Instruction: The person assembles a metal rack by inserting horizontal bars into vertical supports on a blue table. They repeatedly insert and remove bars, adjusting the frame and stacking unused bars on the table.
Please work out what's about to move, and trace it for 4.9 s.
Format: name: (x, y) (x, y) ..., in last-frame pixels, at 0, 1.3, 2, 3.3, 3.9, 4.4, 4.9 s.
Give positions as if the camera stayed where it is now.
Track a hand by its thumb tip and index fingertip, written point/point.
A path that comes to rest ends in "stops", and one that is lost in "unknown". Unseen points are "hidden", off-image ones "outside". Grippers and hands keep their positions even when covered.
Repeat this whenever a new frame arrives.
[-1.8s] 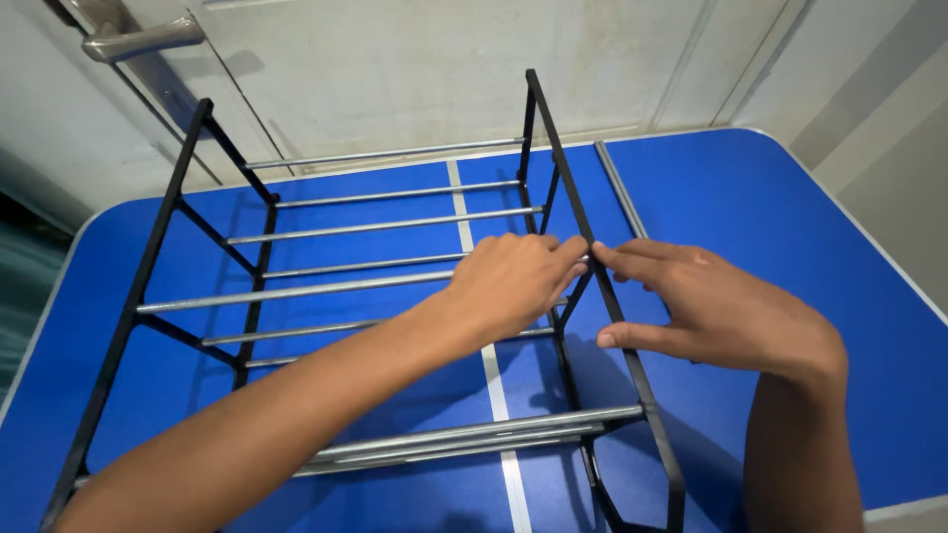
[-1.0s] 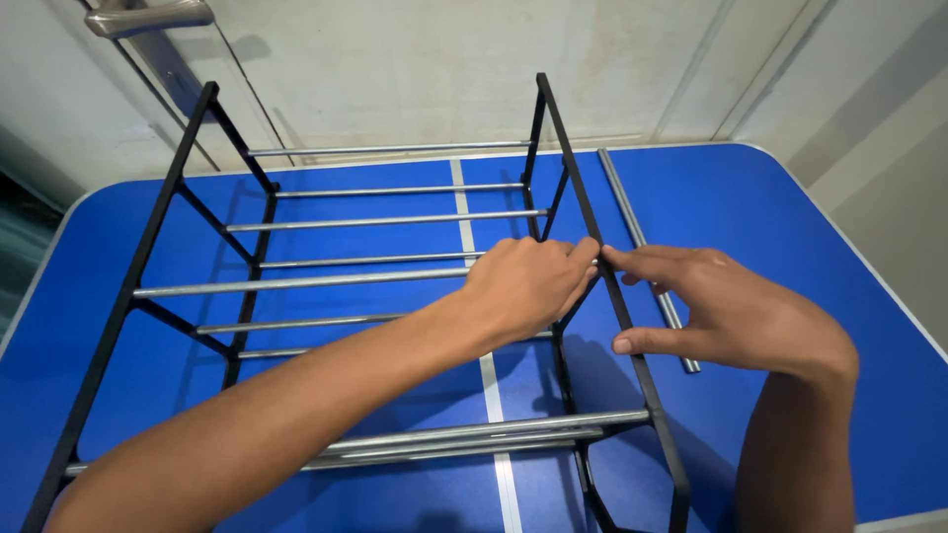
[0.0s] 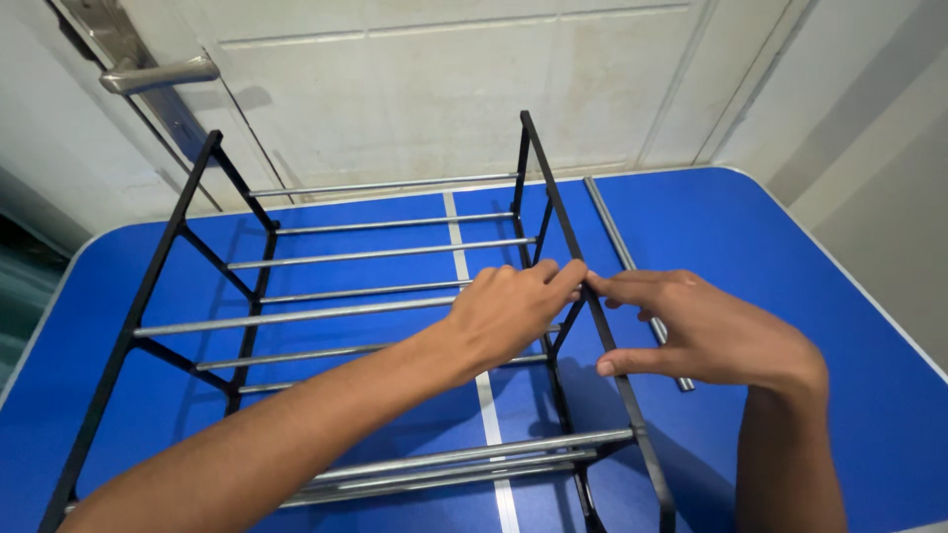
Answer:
silver metal bar: (358, 311) (353, 305) (353, 305) (326, 325) (330, 328) (335, 328) (313, 311)
left hand: (576, 299)/(568, 278) (546, 281)/(526, 234) (125, 366)/(151, 323) (122, 374)/(76, 360) (103, 382)/(76, 360) (106, 383)/(80, 360) (112, 388)/(86, 358)
right hand: (590, 374)/(586, 285) (567, 341)/(560, 250) (301, 362)/(221, 315) (252, 365)/(235, 343) (250, 371)/(237, 342) (257, 365)/(254, 337) (248, 339)/(206, 312)

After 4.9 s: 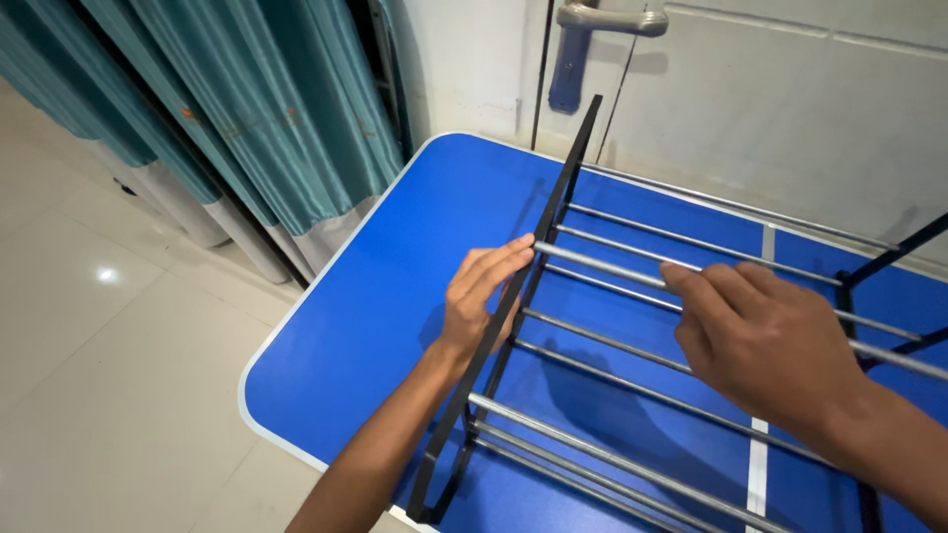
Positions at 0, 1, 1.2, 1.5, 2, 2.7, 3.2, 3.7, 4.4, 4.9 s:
silver metal bar: (748, 311) (849, 250) (890, 280) outside outside outside outside outside outside outside
left hand: (511, 281)/(526, 252) (557, 258)/(616, 240) (755, 292)/(842, 260) (887, 225)/outside outside outside outside unknown
right hand: (690, 309)/(671, 268) (804, 285)/(745, 211) (900, 316)/(858, 243) outside outside outside outside outside outside outside

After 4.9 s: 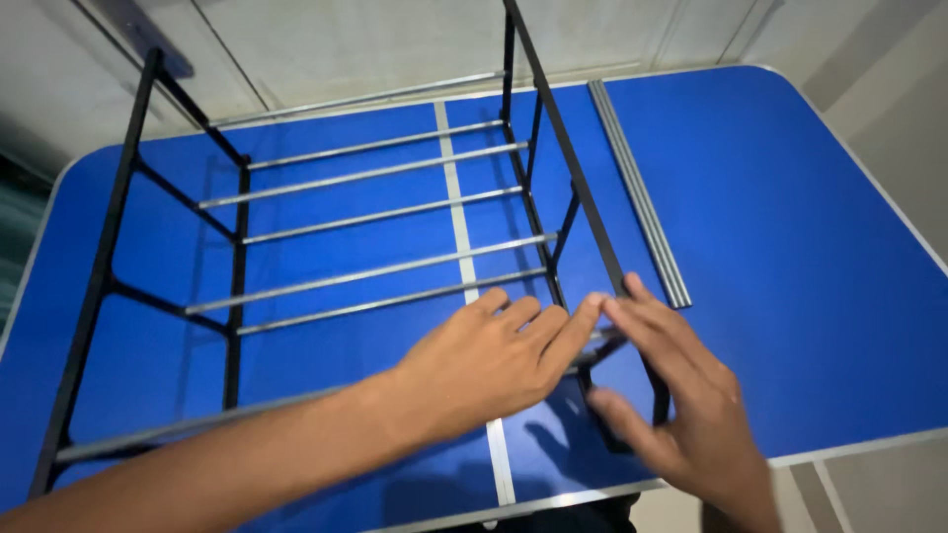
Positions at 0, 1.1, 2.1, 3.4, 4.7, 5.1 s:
silver metal bar: (338, 394) (348, 356) (395, 311) (390, 312) (341, 327) (344, 325)
left hand: (542, 360)/(592, 301) (626, 329)/(609, 310) (627, 291)/(611, 281) (608, 291)/(602, 281) (616, 307)/(595, 292) (608, 308)/(591, 295)
right hand: (592, 394)/(612, 305) (710, 323)/(703, 279) (620, 244)/(632, 212) (630, 243)/(644, 202) (623, 295)/(634, 304) (624, 295)/(636, 300)

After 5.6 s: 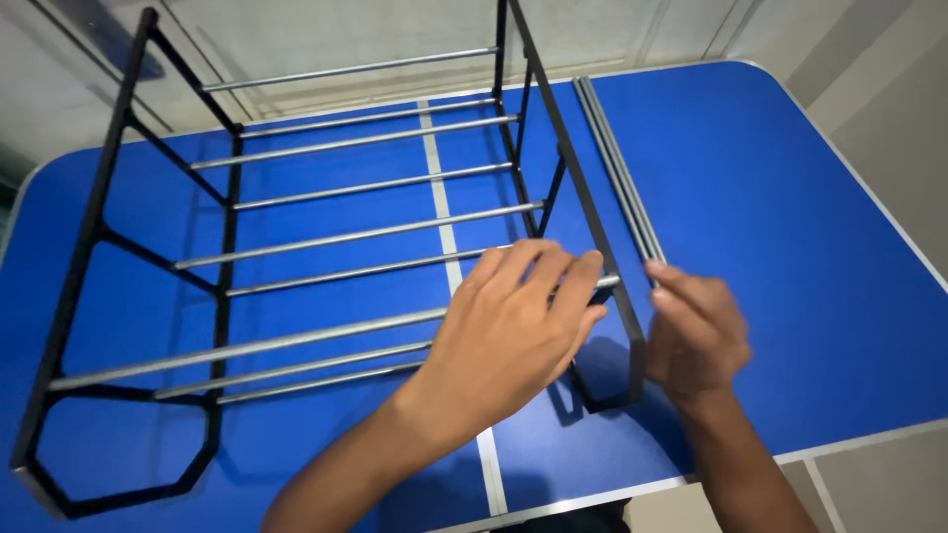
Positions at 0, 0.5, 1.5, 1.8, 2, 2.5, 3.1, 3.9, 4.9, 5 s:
silver metal bar: (333, 332) (306, 337) (199, 383) (200, 387) (148, 384) (226, 356) (353, 242) (475, 144) (631, 159) (632, 161)
left hand: (600, 316)/(591, 258) (106, 429)/(25, 418) outside outside outside outside (276, 317)/(284, 288) (493, 160)/(537, 122) (649, 200)/(644, 191) (642, 199)/(642, 191)
right hand: (660, 289)/(659, 289) (278, 495)/(238, 473) (3, 433)/(5, 412) (18, 422)/outside (74, 431)/outside (186, 392)/(100, 375) (603, 303)/(600, 270) (736, 239)/(752, 175) (651, 179)/(647, 165) (649, 181)/(645, 167)

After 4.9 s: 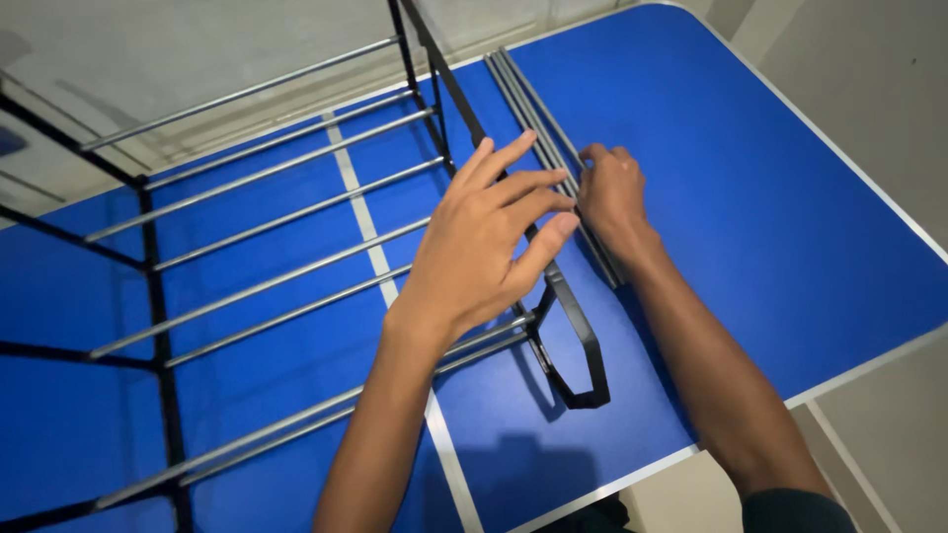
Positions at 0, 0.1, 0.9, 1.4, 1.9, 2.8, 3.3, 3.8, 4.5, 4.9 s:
black metal rack with silver bars: (304, 266) (304, 266) (304, 266) (304, 266) (304, 266) (304, 266) (326, 340) (337, 346) (319, 402) (319, 402)
silver metal bar: (567, 151) (568, 153) (559, 166) stops
silver metal bar: (244, 93) (244, 93) (244, 93) (244, 93) (244, 93) (244, 93) (244, 93) (244, 93) (280, 194) (283, 208)
left hand: (570, 225)/(566, 211) (563, 224)/(565, 211) (545, 214)/(556, 200) (549, 215)/(558, 197) (547, 216)/(556, 194) (384, 248)/(374, 213) (361, 331)/(347, 310) (363, 231)/(364, 213) (427, 140)/(416, 123) (433, 140)/(424, 133)
right hand: (591, 169)/(584, 155) (589, 171)/(582, 158) (550, 195)/(562, 165) (549, 198)/(554, 171) (546, 193)/(554, 169) (599, 267)/(594, 217) (419, 339)/(366, 290) (444, 260)/(406, 218) (468, 96)/(422, 81) (443, 99)/(415, 66)

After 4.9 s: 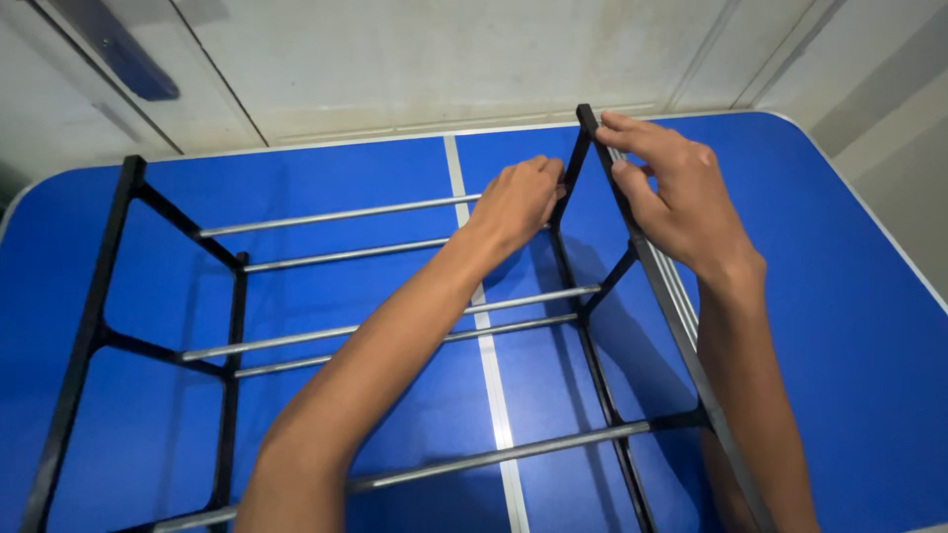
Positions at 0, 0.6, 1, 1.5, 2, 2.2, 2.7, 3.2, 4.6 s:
left hand: (561, 189)/(553, 181) (562, 194)/(553, 183) (564, 197)/(554, 185) (563, 205)/(556, 186) (567, 210)/(553, 185) (571, 206)/(553, 181) (550, 202)/(539, 150) (315, 252)/(265, 163) (144, 272)/(123, 224)
right hand: (620, 165)/(602, 128) (617, 182)/(599, 132) (621, 182)/(601, 131) (617, 180)/(599, 130) (607, 176)/(595, 131) (605, 179)/(593, 135) (594, 202)/(592, 142) (439, 285)/(394, 186) (239, 248)/(216, 208)

